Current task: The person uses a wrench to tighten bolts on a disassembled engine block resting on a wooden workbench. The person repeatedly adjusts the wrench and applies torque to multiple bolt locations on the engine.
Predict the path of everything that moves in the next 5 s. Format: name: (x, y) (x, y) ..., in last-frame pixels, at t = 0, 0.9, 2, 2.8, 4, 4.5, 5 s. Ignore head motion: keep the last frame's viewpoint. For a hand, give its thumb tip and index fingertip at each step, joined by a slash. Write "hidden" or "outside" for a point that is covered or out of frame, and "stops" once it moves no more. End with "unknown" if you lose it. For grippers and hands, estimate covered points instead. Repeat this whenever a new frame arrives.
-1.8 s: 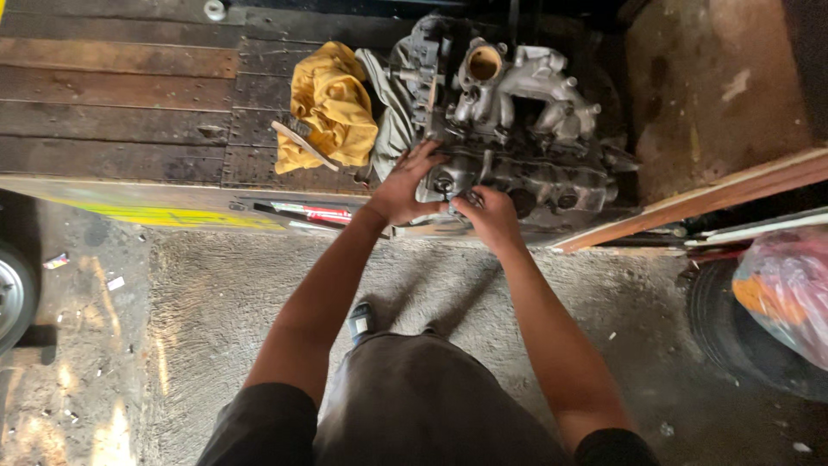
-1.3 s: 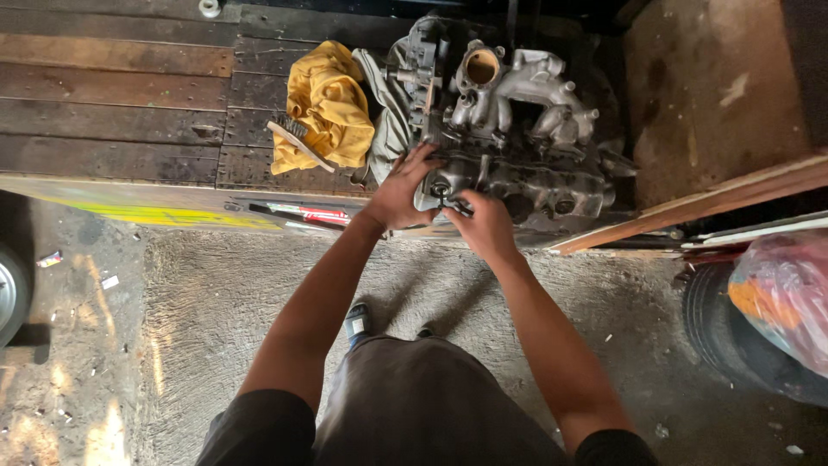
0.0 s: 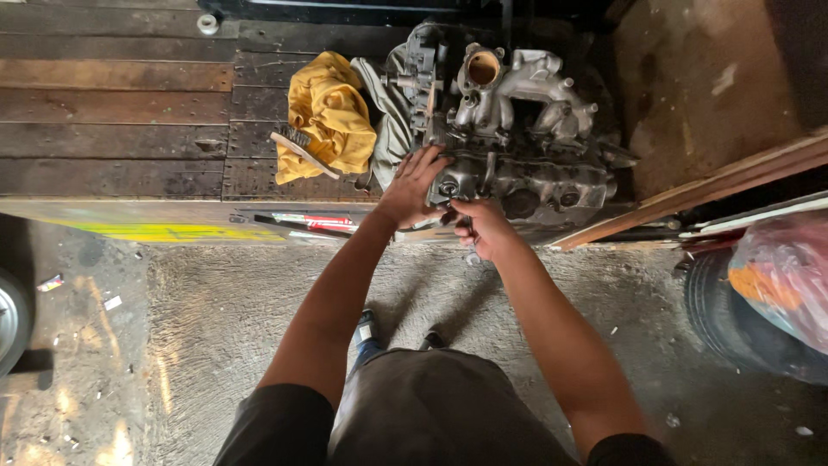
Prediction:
metal ring wrench: (467, 233) (455, 208) (449, 210) (467, 206) (456, 204) (458, 206) (473, 217)
right hand: (454, 200)/(453, 208) (443, 207)/(455, 219) (438, 209)/(450, 205) (449, 201)/(454, 201) (442, 199)/(452, 192) (446, 201)/(455, 201) (458, 209)/(466, 207)

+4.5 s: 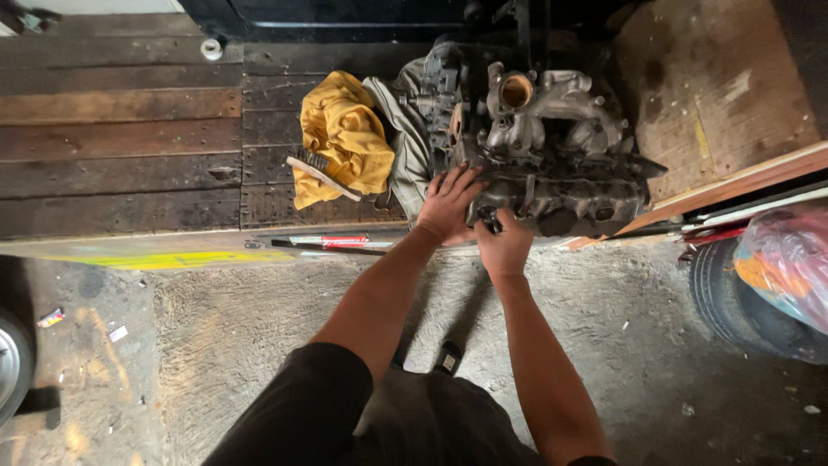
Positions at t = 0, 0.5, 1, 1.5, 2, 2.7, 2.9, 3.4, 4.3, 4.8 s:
metal ring wrench: (494, 224) (510, 233) (488, 249) (489, 223) (494, 252) (505, 229) (507, 230) (501, 224) (487, 223) (493, 229)

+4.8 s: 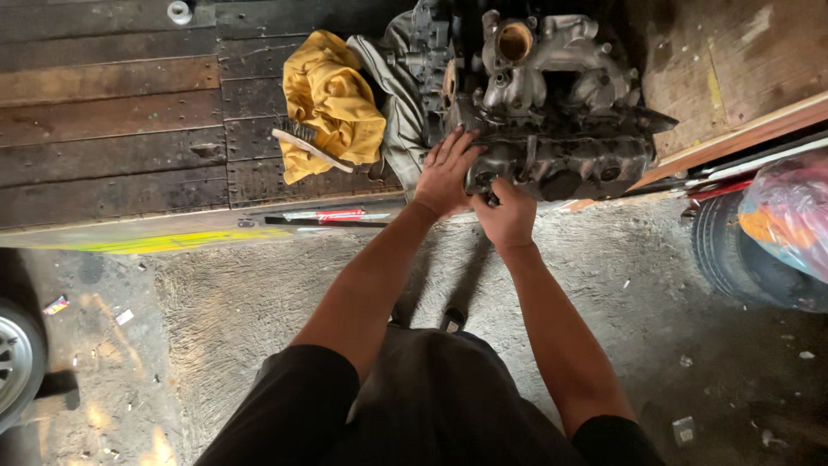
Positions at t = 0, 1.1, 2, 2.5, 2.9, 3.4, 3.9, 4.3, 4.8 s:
metal ring wrench: (490, 198) (514, 191) (502, 187) (501, 184) (505, 180) (494, 178) (482, 180) (496, 191) (495, 184)

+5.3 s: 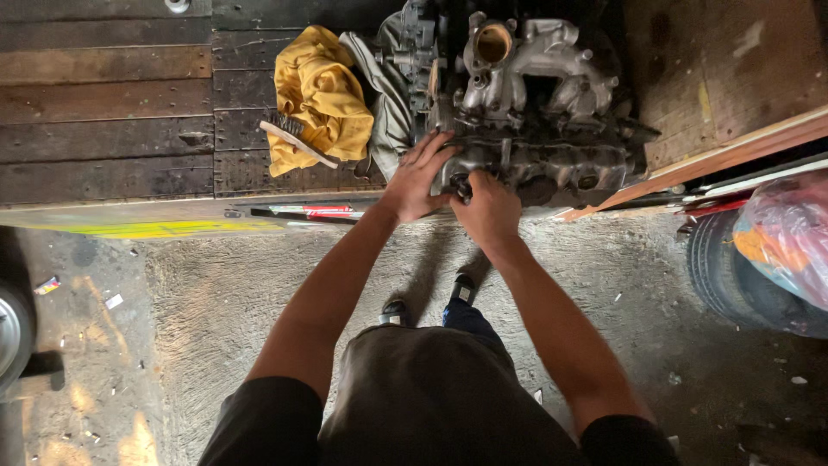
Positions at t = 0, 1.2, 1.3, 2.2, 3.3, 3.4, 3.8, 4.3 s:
metal ring wrench: (464, 192) (528, 216) (532, 221) (487, 241) (475, 228) stops
left hand: (452, 205)/(458, 149) (432, 201)/(446, 145) (418, 209)/(427, 152) (438, 223)/(424, 176) (442, 211)/(421, 182) (445, 211)/(421, 182) (447, 210)/(423, 181) (448, 216)/(432, 146)
right hand: (453, 195)/(471, 187) (516, 217)/(520, 204) (523, 226)/(527, 211) (486, 245)/(485, 240) (475, 232)/(474, 227) stops

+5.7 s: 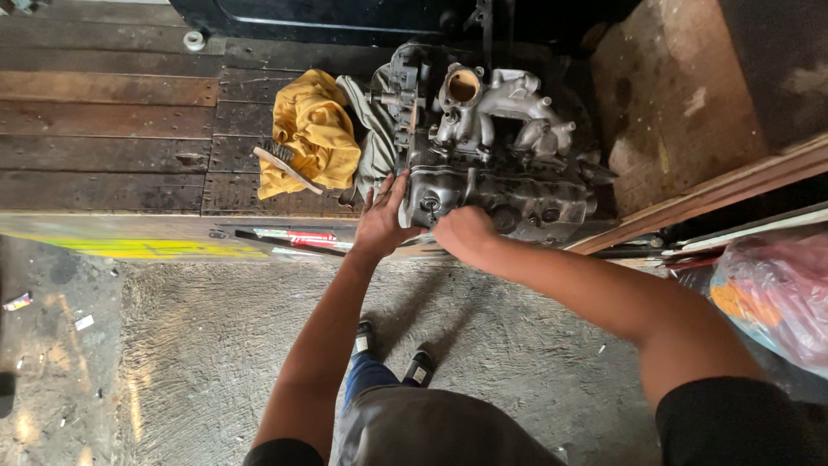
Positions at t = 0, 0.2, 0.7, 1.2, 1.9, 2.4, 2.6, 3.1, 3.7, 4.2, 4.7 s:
metal ring wrench: hidden hidden (483, 250) (451, 253) (455, 249) (461, 243) (467, 239) hidden hidden (468, 257) (448, 253)
left hand: (424, 235)/(403, 170) (424, 236)/(402, 171) (411, 250)/(396, 200) (424, 259)/(401, 222) (431, 243)/(412, 208) (428, 241)/(407, 206) (427, 241)/(404, 206) (426, 239)/(403, 204) (412, 238)/(404, 205) stops
right hand: (456, 235)/(457, 238) (468, 236)/(463, 227) (486, 258)/(488, 259) (450, 253)/(452, 250) (451, 249)/(450, 247) (459, 247)/(460, 246) (468, 243)/(474, 243) (473, 244)/(472, 241) (486, 235)/(478, 223) (465, 259)/(464, 258) (446, 253)/(447, 254)

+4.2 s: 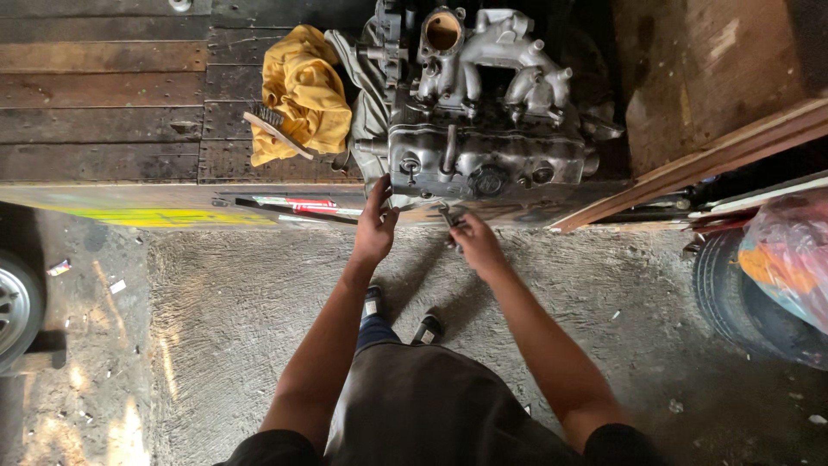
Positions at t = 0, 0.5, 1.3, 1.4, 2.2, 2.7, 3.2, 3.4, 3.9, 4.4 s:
metal ring wrench: (454, 228) (434, 224) (444, 217) (449, 215) (462, 216) (470, 217) (450, 231) (442, 228) (442, 226) (449, 217)
right hand: (450, 229)/(450, 228) (432, 224)/(434, 225) (438, 219)/(439, 219) (447, 217)/(449, 217) (451, 210)/(453, 212) (470, 224)/(472, 224) (449, 231)/(448, 228) (441, 231)/(440, 227) (440, 227)/(439, 225) (450, 223)/(453, 221)

